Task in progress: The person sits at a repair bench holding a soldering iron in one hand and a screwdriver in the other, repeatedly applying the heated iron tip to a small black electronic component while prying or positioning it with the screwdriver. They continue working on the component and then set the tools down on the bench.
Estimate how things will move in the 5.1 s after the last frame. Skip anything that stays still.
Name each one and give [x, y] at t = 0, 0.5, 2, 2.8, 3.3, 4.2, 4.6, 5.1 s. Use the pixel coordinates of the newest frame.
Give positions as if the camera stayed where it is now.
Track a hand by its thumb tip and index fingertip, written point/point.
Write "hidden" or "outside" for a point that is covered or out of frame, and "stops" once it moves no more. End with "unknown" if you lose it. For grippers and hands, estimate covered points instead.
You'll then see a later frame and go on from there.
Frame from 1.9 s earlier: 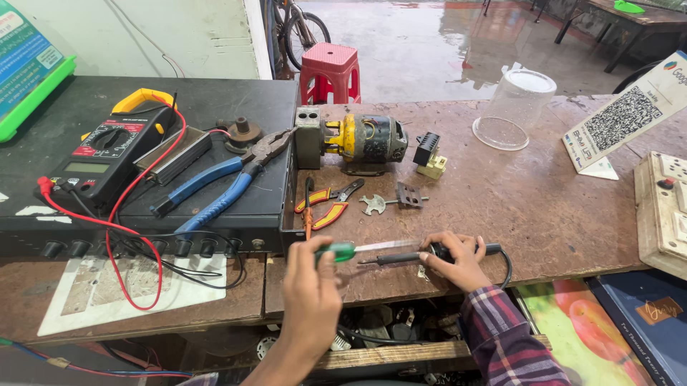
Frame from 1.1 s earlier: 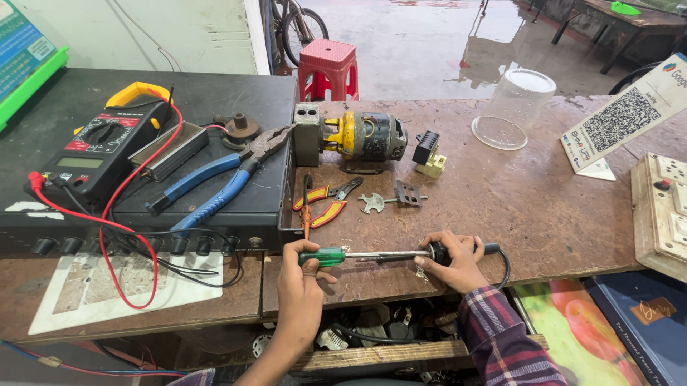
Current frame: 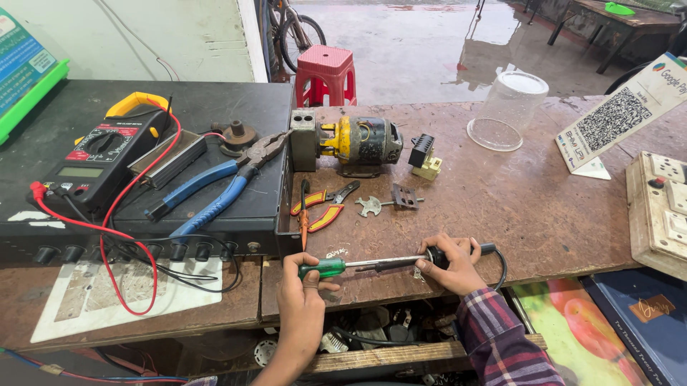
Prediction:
left hand: [314, 268]/[316, 264] [313, 271]/[315, 269] [317, 273]/[321, 263] [314, 274]/[316, 266] [314, 273]/[316, 264] [309, 283]/[318, 266] [316, 277]/[320, 263] [313, 278]/[319, 262]

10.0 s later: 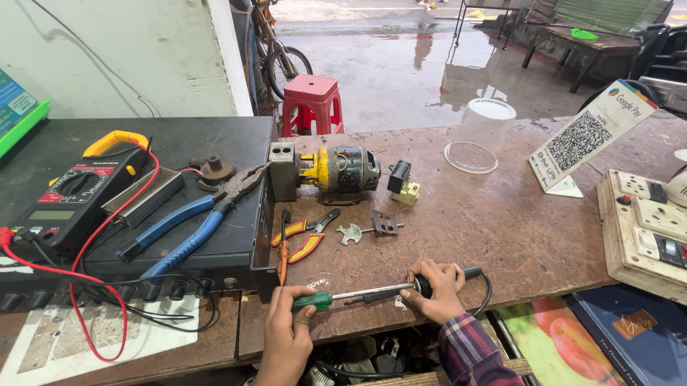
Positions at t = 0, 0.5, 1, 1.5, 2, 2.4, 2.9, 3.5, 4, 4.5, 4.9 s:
green-handled screwdriver: [343, 296] [343, 294] [343, 294] [343, 295] [346, 293] [349, 292] [347, 292] [349, 290] [355, 298] [374, 326] [369, 324]
black corded soldering iron: [415, 285] [415, 283] [414, 283] [417, 282] [423, 282] [426, 282] [425, 282] [425, 279] [429, 285] [437, 300] [437, 303]
left hand: [312, 304]/[308, 293] [306, 303]/[308, 292] [307, 301]/[308, 291] [306, 304]/[308, 292] [306, 301]/[308, 290] [311, 298]/[315, 289] [307, 299]/[312, 287] [310, 297]/[313, 288] [326, 312]/[323, 295] [328, 361]/[358, 333] [315, 352]/[355, 326]
right hand: [400, 293]/[411, 282] [406, 289]/[410, 279] [405, 287]/[409, 279] [419, 282]/[410, 276] [419, 287]/[414, 268] [425, 283]/[419, 268] [420, 287]/[417, 270] [416, 284]/[417, 268] [400, 299]/[421, 277] [418, 292]/[429, 293] [416, 295]/[427, 296]

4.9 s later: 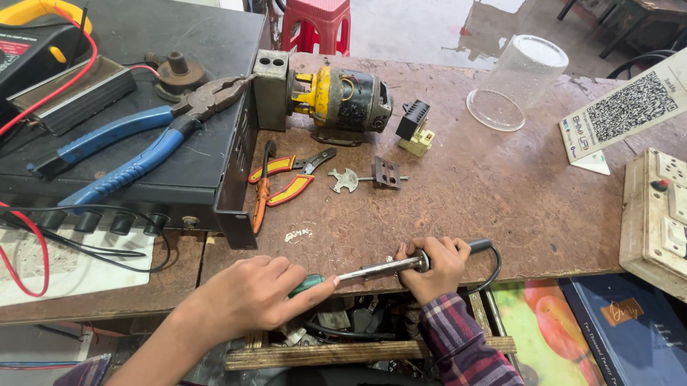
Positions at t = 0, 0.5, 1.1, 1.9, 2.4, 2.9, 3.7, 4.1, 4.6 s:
green-handled screwdriver: [350, 276] [338, 274] [337, 271] [337, 266] [338, 266] [338, 264] [339, 264] [339, 265] [346, 260]
black corded soldering iron: [421, 261] [413, 260] [411, 259] [410, 252] [410, 252] [410, 253] [411, 252] [411, 252] [416, 253]
left hand: [289, 296]/[334, 277] [295, 301]/[317, 273] [297, 298]/[321, 270] [296, 291]/[320, 266] [298, 292]/[322, 264] [299, 289]/[321, 263] [300, 289]/[322, 263] [301, 288]/[323, 263] [313, 282]/[323, 259]
right hand: [401, 250]/[412, 252] [396, 248]/[406, 252] [392, 244]/[404, 248] [391, 240]/[403, 243] [394, 240]/[404, 242] [392, 240]/[403, 243] [395, 239]/[405, 243] stops

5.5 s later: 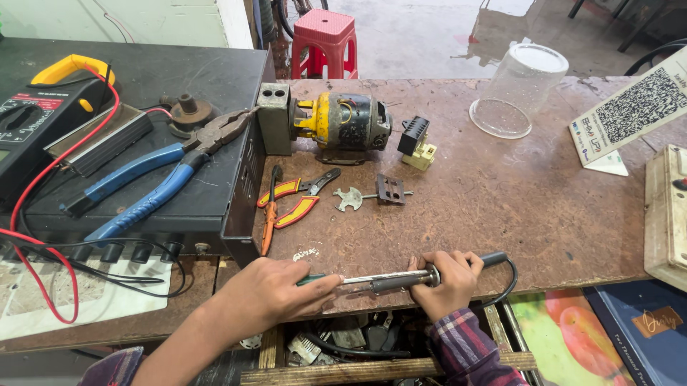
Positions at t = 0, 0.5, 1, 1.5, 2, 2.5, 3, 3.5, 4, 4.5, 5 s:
green-handled screwdriver: [360, 280] [349, 279] [347, 271] [351, 258] [351, 255] [349, 254] [349, 252] stops
black corded soldering iron: [432, 274] [428, 271] [426, 267] [430, 262] [429, 261] [426, 261] [427, 261] [427, 259] stops
left hand: [320, 304]/[336, 278] [330, 290]/[328, 273] [323, 283]/[310, 248] [326, 260]/[313, 251] [319, 257]/[311, 248] [316, 257]/[306, 249] stops
right hand: [414, 263]/[424, 266] [410, 260]/[419, 263] [410, 259]/[419, 260] [416, 255]/[423, 254] [414, 253]/[421, 254] [415, 259]/[418, 252] [411, 259]/[416, 253] [412, 259]/[419, 251] stops

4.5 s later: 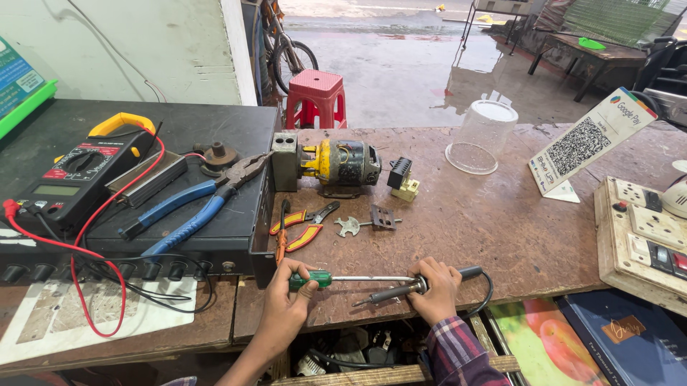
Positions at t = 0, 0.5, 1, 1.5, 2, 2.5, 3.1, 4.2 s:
green-handled screwdriver: [347, 279] [347, 278] [348, 278] [351, 281] [361, 285] stops
left hand: [317, 281]/[306, 278] [316, 282]/[306, 278] [319, 283]/[309, 280] [325, 287]/[313, 283] [334, 293]/[326, 284] [332, 288]/[320, 278] [321, 283]/[315, 269] [325, 272]/[320, 275]
right hand: [407, 288]/[413, 278] [402, 283]/[414, 278] [409, 287]/[415, 280] [411, 285]/[417, 279] [408, 275]/[428, 279] [412, 276]/[425, 280] [415, 278]/[427, 280] [418, 280]/[430, 277]

